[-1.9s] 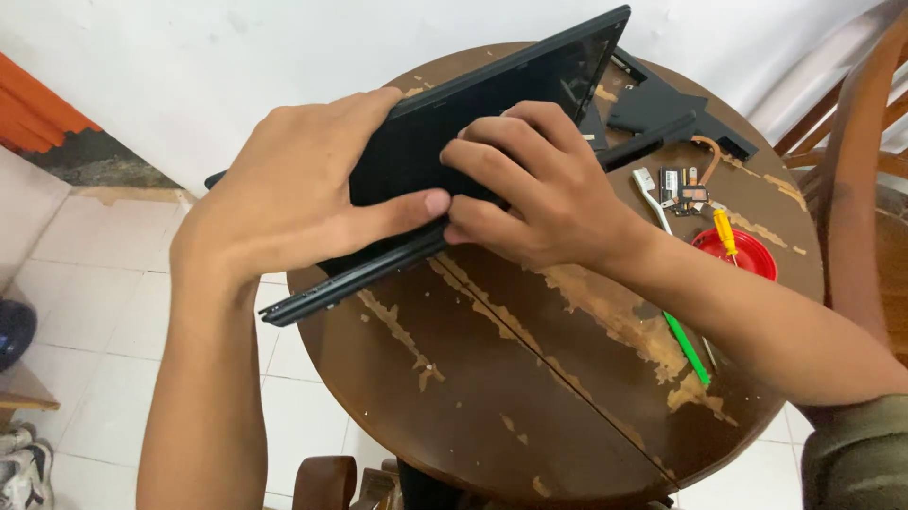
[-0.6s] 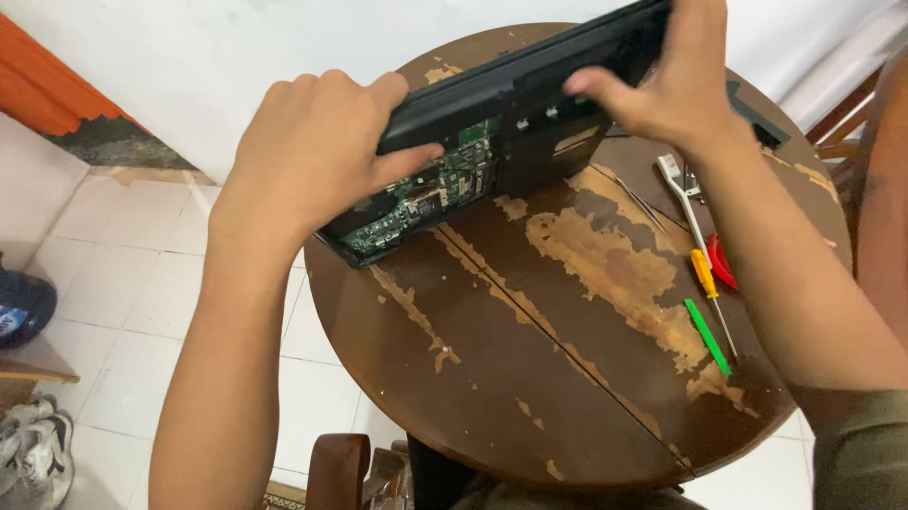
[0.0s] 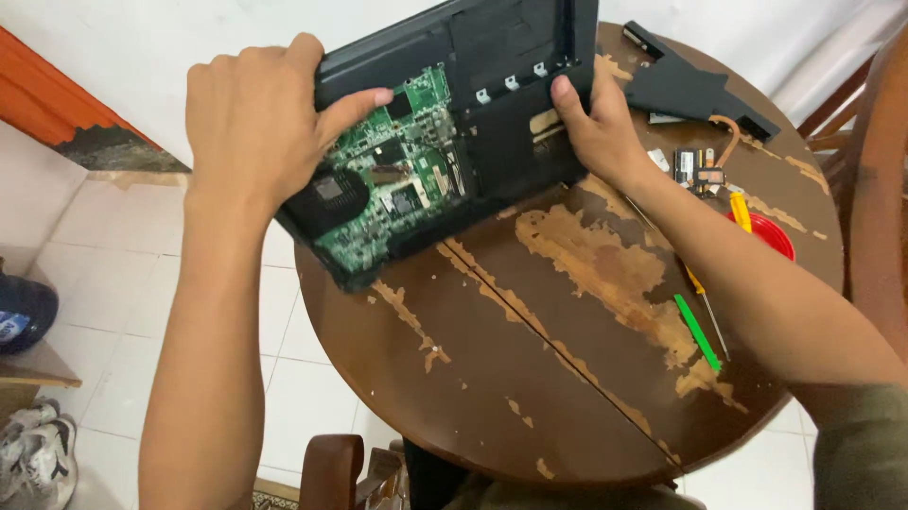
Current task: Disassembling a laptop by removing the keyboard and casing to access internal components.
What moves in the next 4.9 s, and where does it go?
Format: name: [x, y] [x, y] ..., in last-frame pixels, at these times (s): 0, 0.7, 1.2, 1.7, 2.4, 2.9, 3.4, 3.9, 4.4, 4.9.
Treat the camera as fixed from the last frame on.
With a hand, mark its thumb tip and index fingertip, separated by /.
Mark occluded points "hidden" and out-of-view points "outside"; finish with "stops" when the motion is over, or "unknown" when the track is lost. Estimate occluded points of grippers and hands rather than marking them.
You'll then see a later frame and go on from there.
black laptop: [447, 142] [494, 258] [501, 267] [500, 271] [502, 275] [496, 266] stops
metal tweezers: [641, 215] [641, 215] [641, 215] [641, 215] [641, 215] [641, 215] [634, 198] [627, 180] [620, 161] [429, 290]
left hand: [390, 92]/[289, 97] [439, 198]/[374, 207] [447, 208]/[402, 211] [449, 209]/[399, 215] [454, 212]/[408, 214] [423, 245]/[399, 232] [436, 385]/[393, 334] [394, 329]/[380, 293] [398, 347]/[388, 347] [394, 360]/[387, 367]
right hand: [561, 81]/[560, 63] [580, 186]/[604, 153] [559, 256]/[583, 172] [559, 266]/[574, 199] [559, 267]/[573, 207] [578, 278]/[580, 236] [710, 212]/[715, 211] [636, 202]/[650, 193] [609, 175]/[605, 160] [400, 322]/[405, 307]

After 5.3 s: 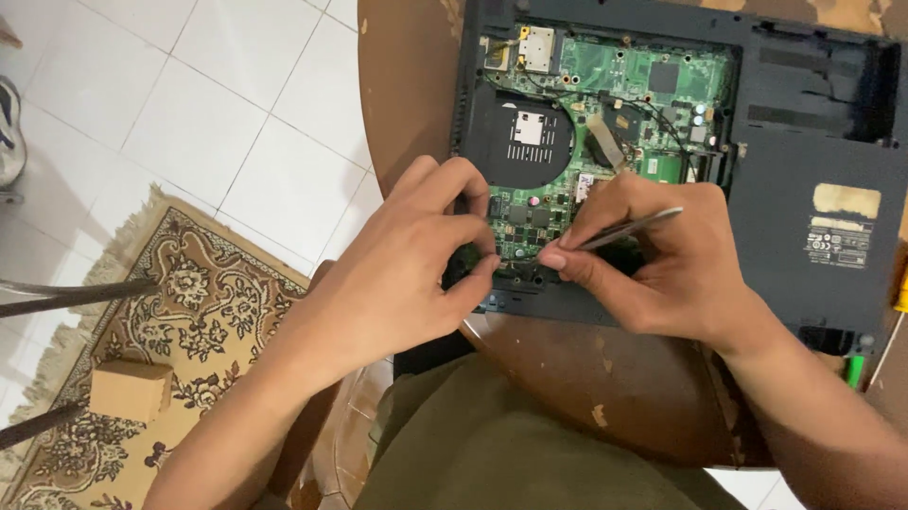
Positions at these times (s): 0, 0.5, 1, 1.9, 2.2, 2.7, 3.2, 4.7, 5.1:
metal tweezers: [613, 235] [585, 235] [573, 216] [634, 230] [865, 124] [805, 120] [822, 101] [759, 151] [773, 133]
left hand: [500, 261]/[478, 277] [492, 256]/[503, 256] [487, 257]/[506, 265] [507, 251]/[505, 227] [533, 193]/[530, 159] [575, 250]/[552, 243] [548, 256]/[531, 269] [555, 271]/[527, 277] [552, 262]/[525, 274]
right hand: [547, 255]/[568, 248] [524, 265]/[539, 251] [515, 250]/[537, 248] [561, 241]/[579, 235] [742, 128]/[804, 121] [713, 148]/[722, 137] [729, 114]/[760, 108] [694, 151]/[686, 143] [712, 149]/[690, 144]

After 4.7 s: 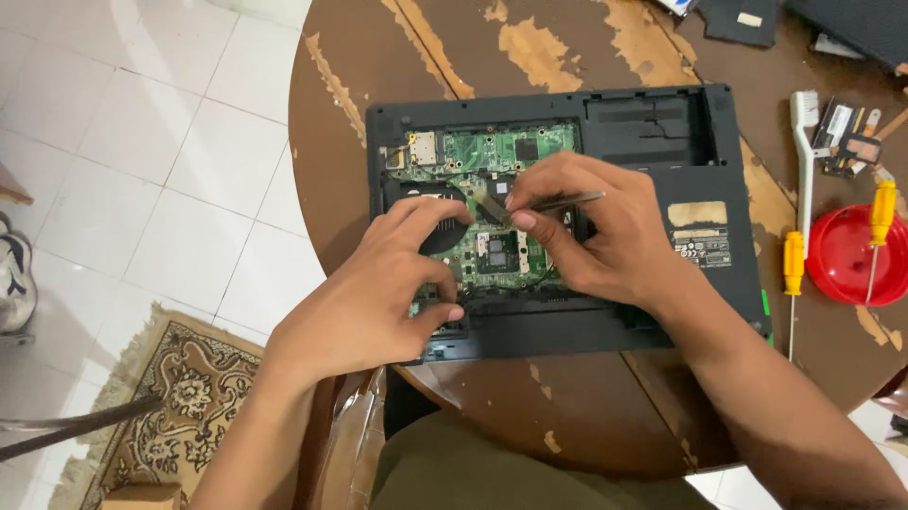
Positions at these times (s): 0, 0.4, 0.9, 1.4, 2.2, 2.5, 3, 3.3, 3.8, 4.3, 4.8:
metal tweezers: [559, 203] [567, 189] [567, 188] [476, 274] [461, 277] [449, 263] [453, 263] [461, 270] [473, 291] [458, 318] [450, 277]
left hand: [460, 316]/[440, 326] [458, 309]/[440, 323] [442, 309]/[436, 311] [422, 324]/[414, 318] [422, 322]/[426, 319] [421, 321]/[429, 321] [425, 316]/[434, 323] [415, 320]/[428, 322] [422, 314]/[417, 292] [417, 323]/[405, 259] [419, 310]/[425, 112]
right hand: [519, 210]/[514, 205] [528, 207]/[526, 203] [521, 212]/[524, 209] [438, 298]/[443, 288] [432, 300]/[444, 304] [431, 289]/[436, 291] [437, 285]/[438, 291] [436, 290]/[445, 296] [432, 301]/[443, 305] [424, 318]/[436, 321] [437, 283]/[441, 300]

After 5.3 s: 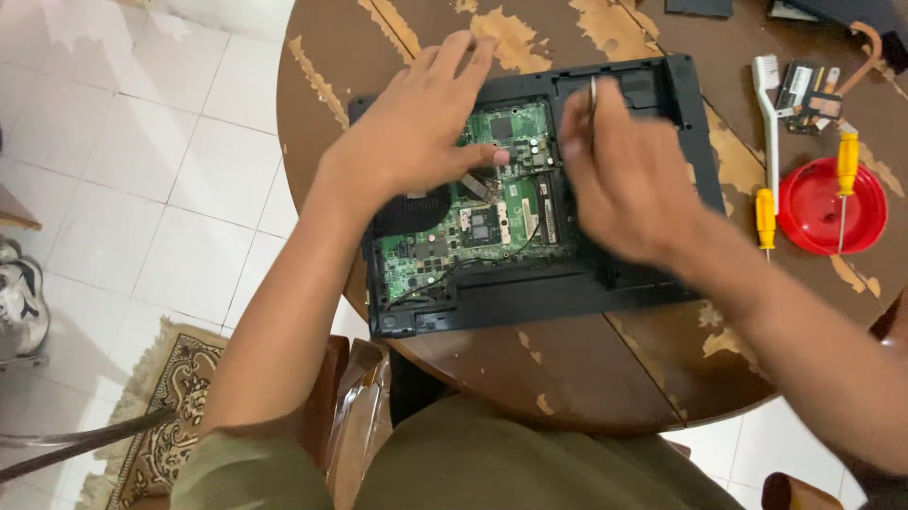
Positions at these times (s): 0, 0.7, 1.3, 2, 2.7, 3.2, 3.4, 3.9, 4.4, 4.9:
black laptop: [536, 194] [539, 205] [547, 209] [508, 186] [531, 201] [525, 205] [525, 205] [523, 216] [519, 206] [512, 194]
metal tweezers: [592, 96] [513, 91] [492, 75] [524, 44] [600, 81] [593, 88] [588, 92] hidden hidden hidden
left hand: [508, 166]/[489, 45] [546, 288]/[512, 159] [577, 333]/[578, 233] [477, 277]/[508, 221] [422, 237]/[477, 205] [510, 342]/[467, 239] [496, 324]/[482, 245] [555, 371]/[589, 313] [473, 339]/[545, 277] [653, 354]/[675, 258]
right hand: [570, 136]/[571, 134] [492, 122]/[524, 78] [467, 121]/[537, 88] [502, 55]/[540, 59] [585, 89]/[614, 81] [581, 86]/[616, 83] [573, 92]/[616, 92] [496, 39]/[497, 7] [598, 33]/[600, 21] [517, 39]/[463, 3]

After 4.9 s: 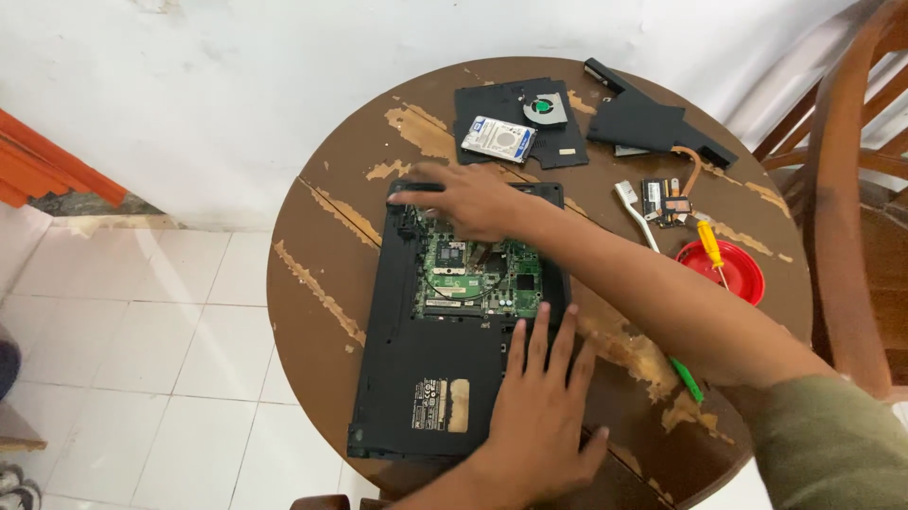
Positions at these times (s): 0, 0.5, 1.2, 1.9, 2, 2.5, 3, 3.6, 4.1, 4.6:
black laptop: [465, 319] [451, 311] [477, 310] stops
metal tweezers: hidden hidden hidden [611, 189] [618, 163] [606, 176] [597, 174] [592, 178] stops
left hand: [610, 435]/[597, 344] [506, 484]/[548, 362] [433, 412]/[397, 271] [456, 274]/[428, 199] [476, 254]/[467, 190] [549, 236]/[549, 192] [544, 217]/[555, 211] [553, 216]/[553, 210] [551, 207]/[552, 209] [552, 215]/[549, 214]
right hand: [437, 210]/[394, 197] [461, 201]/[438, 188] [542, 217]/[523, 185] [601, 164]/[606, 196] [630, 131]/[576, 155] [571, 195]/[582, 187] [575, 194]/[581, 191] [569, 203]/[573, 197] stops

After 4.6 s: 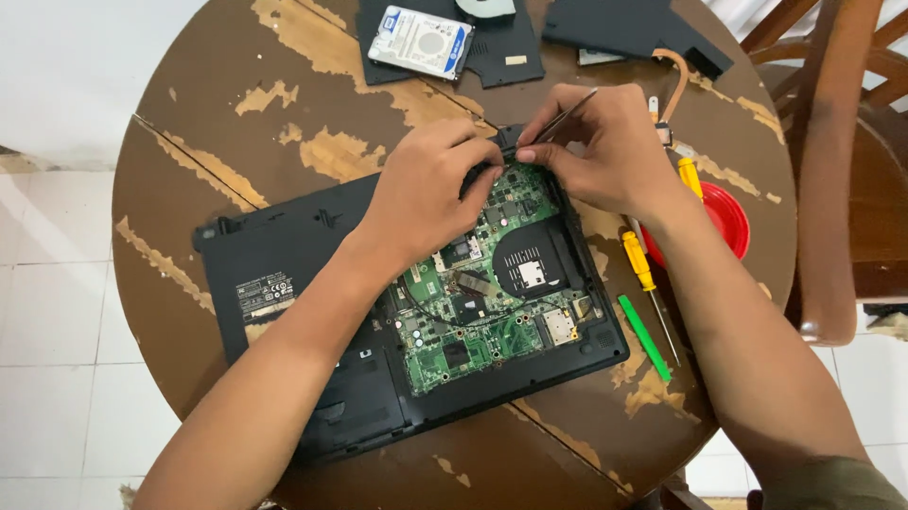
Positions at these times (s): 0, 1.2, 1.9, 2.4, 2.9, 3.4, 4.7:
metal tweezers: [556, 122] [561, 133] [567, 151] [539, 160] hidden hidden hidden
left hand: [498, 168]/[495, 167] [493, 181]/[492, 171] [502, 210]/[496, 184] [499, 209]/[496, 189] [498, 211]/[486, 186] [496, 211]/[492, 189] [492, 190]/[492, 188]
right hand: [518, 152]/[528, 147] [534, 154]/[537, 156] [525, 158]/[529, 157] [543, 184]/[531, 171] [528, 201]/[526, 190] [517, 190]/[525, 183] [531, 193]/[532, 193]

